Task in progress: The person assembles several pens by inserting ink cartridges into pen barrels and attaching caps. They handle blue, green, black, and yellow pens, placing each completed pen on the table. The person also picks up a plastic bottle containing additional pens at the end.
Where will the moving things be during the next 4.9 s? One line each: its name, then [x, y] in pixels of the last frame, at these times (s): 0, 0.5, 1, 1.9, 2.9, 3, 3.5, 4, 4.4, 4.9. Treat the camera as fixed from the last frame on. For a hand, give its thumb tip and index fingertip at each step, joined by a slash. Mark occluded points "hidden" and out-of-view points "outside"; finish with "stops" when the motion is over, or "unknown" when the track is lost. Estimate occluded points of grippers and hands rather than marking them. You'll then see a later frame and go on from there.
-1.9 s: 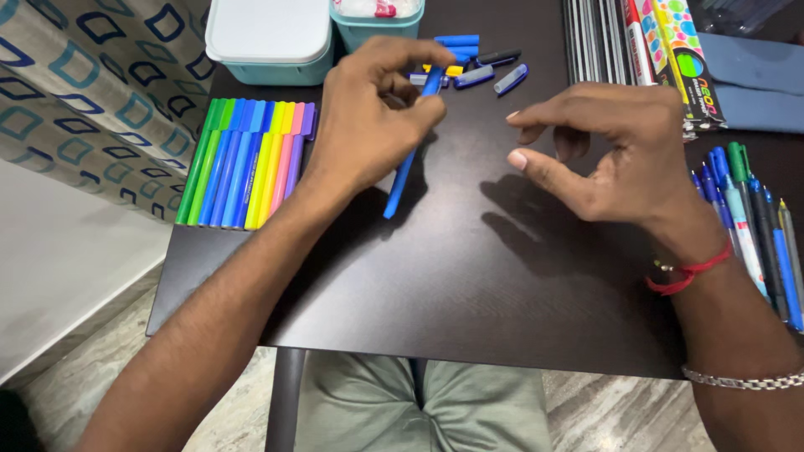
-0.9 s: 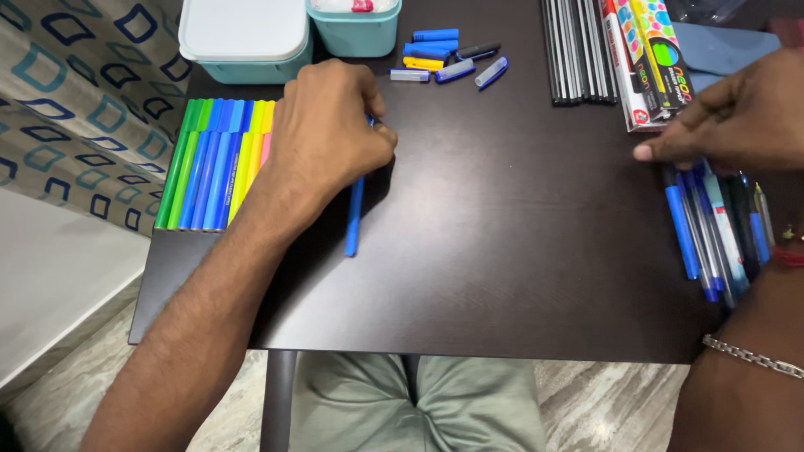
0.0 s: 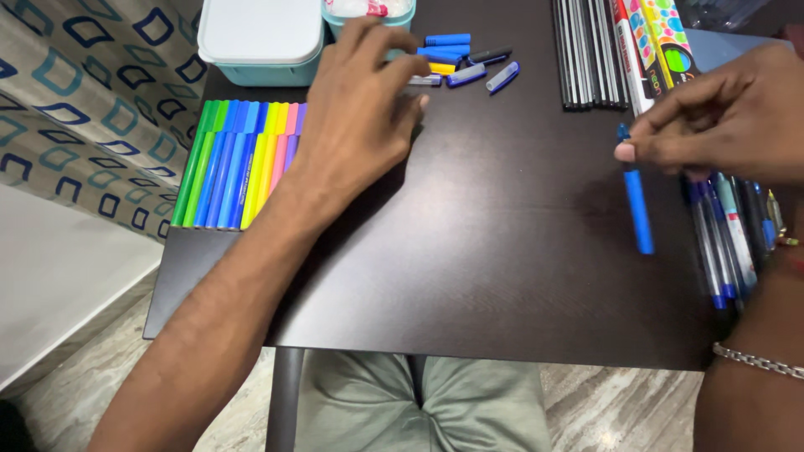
blue pen with black grip: [636, 190] [557, 183] [549, 177] [548, 161] [544, 114] [528, 121] [545, 124] [544, 124] [545, 93] [542, 92]
blue pen cap with clip: [440, 56] [440, 56] [440, 56] [460, 77] [441, 54] [438, 57] [437, 66] [469, 98] [454, 86] [455, 83]
translucent cap with blue clip: [423, 80] [423, 80] [436, 87] hidden [443, 114] [443, 114] [443, 114] hidden hidden hidden
left hand: [422, 107]/[423, 72] [450, 99]/[434, 59] [450, 103]/[422, 85] [456, 121]/[461, 85] [450, 78]/[432, 20] [448, 77]/[434, 18] [445, 73]/[426, 34] [477, 107]/[458, 78] [461, 90]/[447, 70] [464, 92]/[455, 70]
right hand: [625, 145]/[638, 138] [561, 136]/[566, 131] [553, 133]/[554, 128] [552, 118]/[556, 115] [525, 112]/[535, 99] [510, 135]/[514, 106] [515, 125]/[525, 100] [504, 130]/[518, 107] [532, 110]/[548, 80] [545, 96]/[552, 86]

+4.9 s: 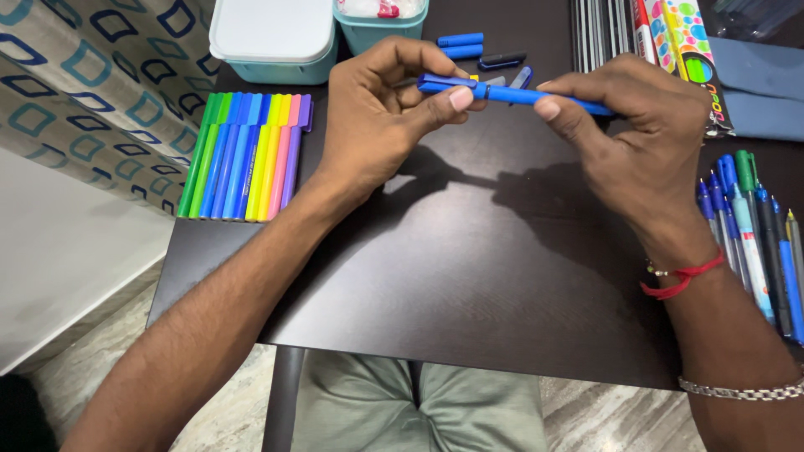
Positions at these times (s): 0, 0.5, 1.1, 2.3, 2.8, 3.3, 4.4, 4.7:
blue pen with black grip: [530, 98] [534, 91] [535, 99] [522, 111] [520, 111] [457, 136] [341, 186] [342, 186]
blue pen cap with clip: [450, 85] [451, 87] [455, 95] [446, 107] [446, 108] [442, 74] [362, 137] [363, 133]
left hand: [461, 94]/[452, 71] [461, 94]/[452, 71] [462, 108]/[460, 88] [459, 119]/[457, 95] [460, 120]/[459, 97] [449, 83]/[448, 31] [395, 133]/[384, 97] [377, 141]/[361, 105]
right hand: [543, 101]/[552, 90] [537, 109]/[558, 76] [543, 108]/[559, 92] [535, 116]/[544, 105] [528, 116]/[537, 103] [480, 189]/[488, 159] [479, 177]/[486, 162] [479, 176]/[487, 161]

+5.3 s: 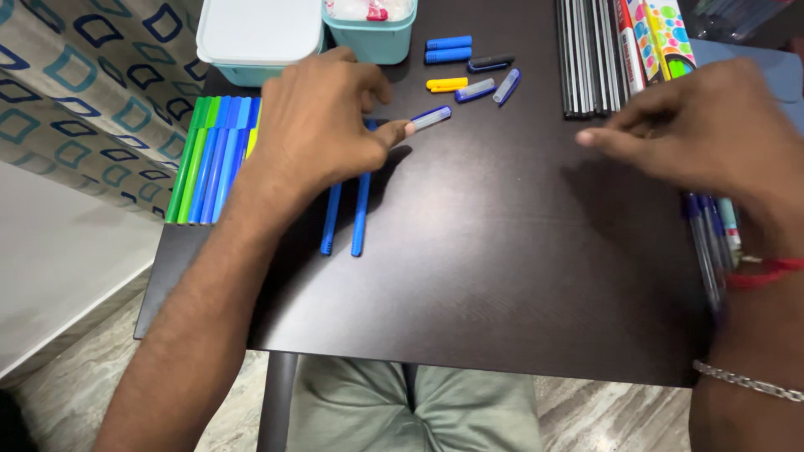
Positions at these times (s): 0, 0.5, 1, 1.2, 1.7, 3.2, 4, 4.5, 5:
clear ballpoint pen with blue ends: [702, 255] [704, 260] [647, 211] [630, 133] [592, 119] [545, 111] [537, 82] stops
translucent cap with blue clip: [430, 119] [438, 111] [447, 112] [450, 102] [452, 62] [468, 99] [444, 78] [446, 83] [446, 87]
left hand: [406, 131]/[379, 100] [431, 136]/[433, 105] [435, 123]/[448, 99] [441, 114]/[458, 73] [450, 76]/[464, 40] [483, 107]/[479, 90] [452, 85]/[444, 72] [453, 94]/[441, 92] [455, 97]/[440, 98]
right hand: [597, 143]/[624, 128] [672, 196]/[722, 199] [622, 153]/[626, 144] [687, 84]/[687, 79] [621, 85]/[637, 82] [525, 136]/[544, 66] [585, 106]/[598, 74] [586, 102]/[599, 76] [590, 103]/[602, 80]

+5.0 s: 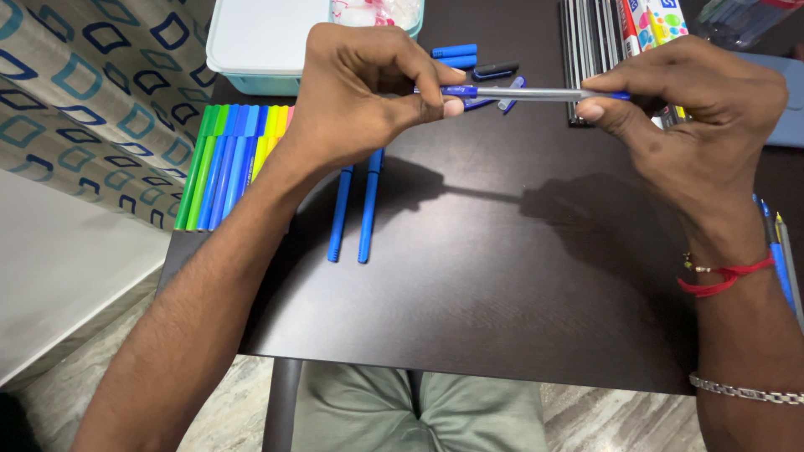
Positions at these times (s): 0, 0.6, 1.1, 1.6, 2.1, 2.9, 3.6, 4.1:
clear ballpoint pen with blue ends: [535, 94] [532, 99] [520, 97] [435, 137] [402, 180] [389, 199] [375, 203] [375, 203]
translucent cap with blue clip: [446, 92] [444, 96] [428, 68] [427, 56] [421, 116] [409, 134] hidden hidden
clear ballpoint pen with blue ends: [723, 247] [723, 247] [723, 247] [723, 247] [723, 247] [723, 247] [722, 255] [698, 240]
left hand: [455, 102]/[440, 103] [454, 103]/[442, 104] [444, 76]/[434, 35] [426, 86]/[441, 27] [419, 140]/[436, 100] [401, 140]/[413, 109] [411, 126]/[412, 95] [416, 103]/[420, 84]
right hand: [591, 107]/[603, 84] [581, 108]/[594, 87] [557, 122]/[577, 102] [485, 191]/[509, 146] [545, 137]/[576, 110] [675, 98]/[712, 105] [707, 186]/[744, 187] [668, 180]/[676, 182]

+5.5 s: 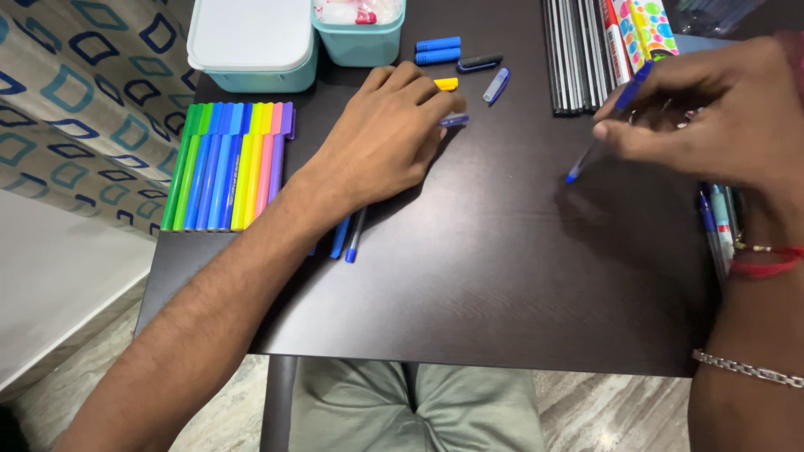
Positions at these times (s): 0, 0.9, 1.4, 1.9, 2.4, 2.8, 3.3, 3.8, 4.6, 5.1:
clear ballpoint pen with blue ends: [609, 123] [553, 126] [539, 117] [533, 109] [539, 108] [544, 105] [542, 106] [530, 109] [498, 100] [462, 145]
translucent cap with blue clip: [451, 121] [463, 99] [469, 112] [471, 102] [471, 102] [473, 100] [473, 101] [470, 101] [447, 59] [461, 74]
left hand: [433, 136]/[455, 109] [441, 108]/[463, 73] [454, 121]/[477, 82] [452, 112]/[474, 72] [455, 111]/[478, 70] [454, 108]/[474, 79] [461, 108]/[478, 74] [454, 93]/[470, 66] [445, 54]/[425, 29] [467, 93]/[455, 56]
right hand: [604, 128]/[611, 110] [539, 137]/[542, 118] [524, 135]/[518, 104] [530, 116]/[533, 67] [532, 111]/[542, 64] [533, 108]/[555, 53] [529, 110]/[554, 58] [522, 109]/[556, 64] [510, 116]/[513, 73] [469, 221]/[454, 161]

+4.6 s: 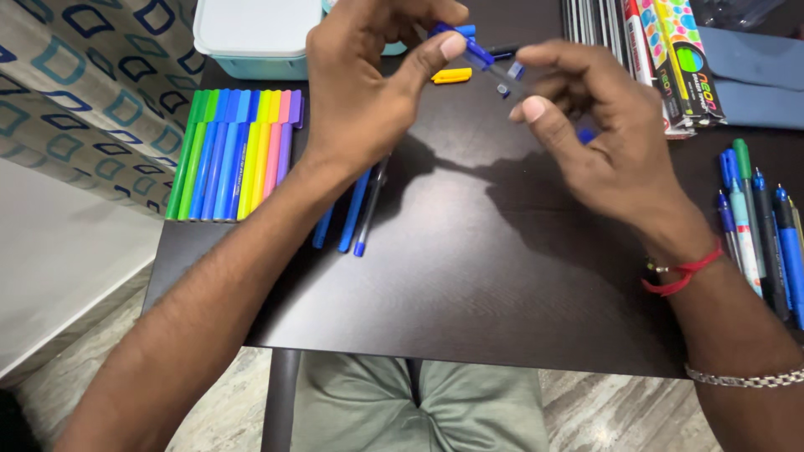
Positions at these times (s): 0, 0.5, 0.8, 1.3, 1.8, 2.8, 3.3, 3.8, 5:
clear ballpoint pen with blue ends: [525, 90] [482, 138] [447, 151] [411, 192] [387, 201] stops
translucent cap with blue clip: [467, 46] [480, 63] [460, 84] [428, 134] [413, 142] hidden hidden hidden hidden
white and teal pen: [745, 239] [745, 239] [745, 239] [745, 239] [745, 239] [745, 239] [770, 259] [771, 229] [589, 164]
left hand: [465, 41]/[445, 14] [486, 84]/[474, 44] [461, 107]/[457, 62] [423, 156]/[434, 116] [397, 160]/[429, 120] [433, 103]/[442, 67] [435, 110]/[445, 61] [438, 111]/[459, 62] [515, 202]/[554, 134]
right hand: [530, 109]/[535, 64] [483, 218]/[470, 155] [489, 193]/[483, 118] [517, 151]/[523, 114] [540, 134]/[551, 101] [726, 170]/[772, 173] [720, 204]/[778, 196] [733, 184]/[761, 178] [605, 163]/[591, 140]

